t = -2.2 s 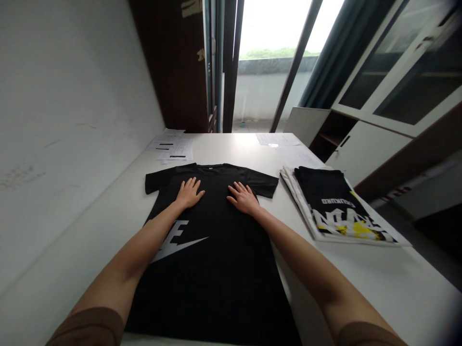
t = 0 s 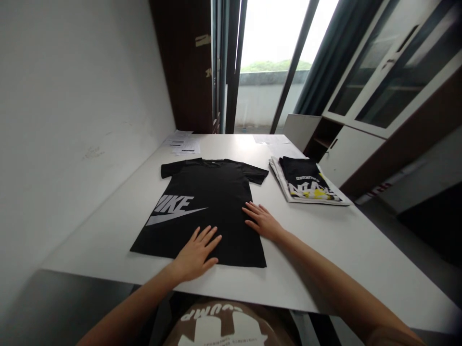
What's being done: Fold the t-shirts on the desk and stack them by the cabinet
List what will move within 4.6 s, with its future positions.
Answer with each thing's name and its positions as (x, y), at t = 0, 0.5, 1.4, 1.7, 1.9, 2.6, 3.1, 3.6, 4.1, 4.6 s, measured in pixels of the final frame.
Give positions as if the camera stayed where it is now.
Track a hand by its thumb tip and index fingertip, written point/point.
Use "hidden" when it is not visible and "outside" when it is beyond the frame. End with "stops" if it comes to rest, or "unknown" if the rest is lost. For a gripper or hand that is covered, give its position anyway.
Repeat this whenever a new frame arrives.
left hand: (216, 259)/(223, 236) (266, 287)/(273, 258) (267, 266)/(267, 264) (265, 264)/(268, 261) (264, 266)/(272, 260) (256, 263)/(259, 262) (249, 251)/(256, 252) (263, 253)/(258, 249) (254, 246)/(252, 244) (250, 244)/(259, 232)
right hand: (246, 221)/(241, 208) (261, 176)/(266, 172) (265, 170)/(265, 169) (261, 171)/(260, 167) (258, 168)/(255, 167) (260, 166)/(259, 168) (257, 171)/(256, 172) (255, 170)/(255, 167) (261, 170)/(261, 166) (259, 168)/(259, 163)

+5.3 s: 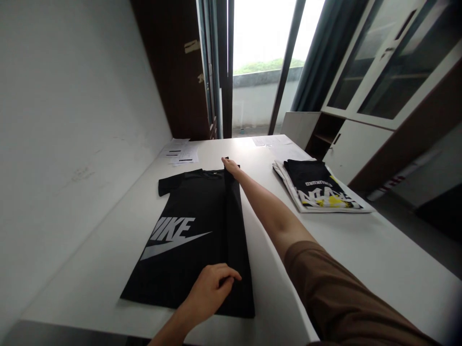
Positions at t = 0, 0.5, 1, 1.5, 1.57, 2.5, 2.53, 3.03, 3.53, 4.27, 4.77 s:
black Nike t-shirt: (201, 233) (190, 234) (190, 234) (190, 235) (190, 234) (199, 223) (202, 226) (213, 227) (213, 226) (209, 228) (220, 229)
left hand: (231, 278)/(244, 281) (202, 276)/(211, 276) (193, 281)/(204, 279) (188, 279)/(200, 267) (189, 279)/(199, 268) (241, 281)/(246, 252) (243, 281)/(247, 252) (233, 271)/(238, 243) (212, 246)/(216, 232) (172, 236)/(171, 240) (189, 242)/(192, 224)

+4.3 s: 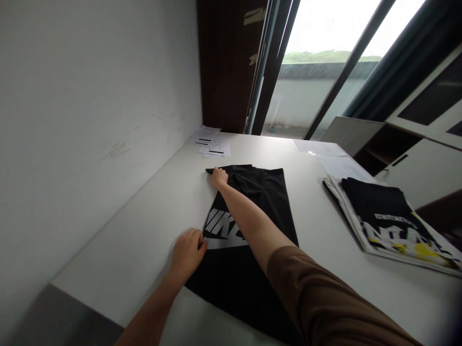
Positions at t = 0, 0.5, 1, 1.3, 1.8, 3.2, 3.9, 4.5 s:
black Nike t-shirt: (242, 240) (260, 248) (271, 248) (269, 246) (269, 245) (269, 246) (269, 246) (271, 242)
left hand: (204, 241)/(201, 246) (226, 258)/(230, 236) (280, 297)/(288, 287) (280, 304)/(290, 297) (293, 319)/(299, 298) (295, 325)/(302, 296) (294, 324)/(302, 295) (294, 320)/(302, 291)
right hand: (212, 174)/(214, 173) (252, 159)/(250, 158) (279, 175)/(277, 174) (279, 177)/(281, 175) (280, 182)/(278, 177) (272, 180)/(266, 179) (257, 184)/(261, 177) (253, 181)/(255, 173)

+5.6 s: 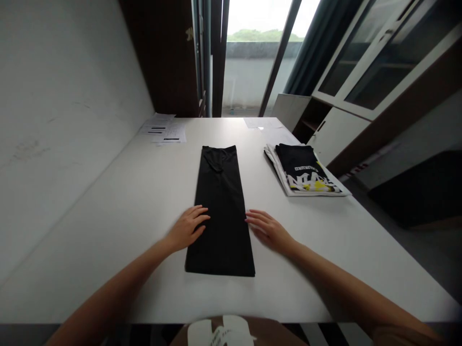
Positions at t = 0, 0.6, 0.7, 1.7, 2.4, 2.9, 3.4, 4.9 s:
black Nike t-shirt: (220, 206) (221, 208) (221, 209) (230, 223) (226, 208) (224, 206) (225, 205) (227, 202)
left hand: (204, 227)/(213, 219) (179, 269)/(203, 255) (181, 269)/(204, 252) (218, 180)/(219, 188) (209, 176)/(207, 178) (206, 174)/(203, 173) (235, 206)/(234, 193) (227, 203)/(226, 191)
right hand: (256, 230)/(244, 222) (239, 266)/(218, 263) (234, 263)/(218, 257) (245, 186)/(244, 187) (237, 173)/(238, 174) (236, 172)/(236, 173) (239, 172)/(238, 173) (233, 199)/(230, 186)

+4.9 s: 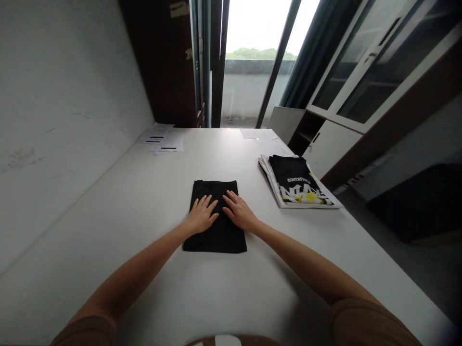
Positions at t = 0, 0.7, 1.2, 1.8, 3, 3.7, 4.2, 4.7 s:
black Nike t-shirt: (215, 215) (215, 215) (215, 215) (215, 215) (207, 209) (208, 210) (211, 217) (219, 220)
left hand: (218, 214)/(218, 202) (203, 200)/(204, 193) (213, 221)/(213, 205) (209, 216)/(205, 202) (192, 208)/(186, 194) (195, 209)/(194, 193) (201, 214)/(206, 197) (199, 203)/(207, 200)
right hand: (223, 210)/(222, 197) (235, 204)/(234, 196) (224, 200)/(222, 189) (231, 235)/(226, 220) (226, 193)/(227, 193) (216, 202)/(213, 194) (208, 204)/(205, 207) (212, 209)/(210, 202)

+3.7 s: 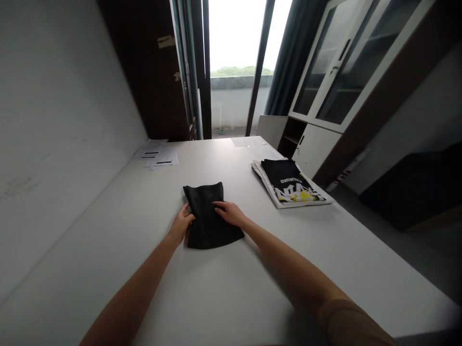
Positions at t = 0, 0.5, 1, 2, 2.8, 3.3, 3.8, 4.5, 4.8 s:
black Nike t-shirt: (209, 217) (212, 223) (220, 225) (280, 170) (286, 179) (287, 180) (294, 183) stops
left hand: (196, 218)/(193, 202) (202, 222)/(205, 205) (199, 211)/(206, 207) (199, 213)/(203, 210) (200, 215)/(203, 210) (202, 218)/(205, 212) (202, 219)/(207, 216) (211, 229)/(210, 208) (216, 236)/(215, 216)
right hand: (216, 209)/(211, 202) (207, 211)/(205, 215) (212, 216)/(209, 210) (285, 161)/(282, 157) (287, 175)/(290, 169) (281, 179)/(286, 171) (256, 195)/(254, 184) (227, 229)/(222, 208) (227, 234)/(222, 213)

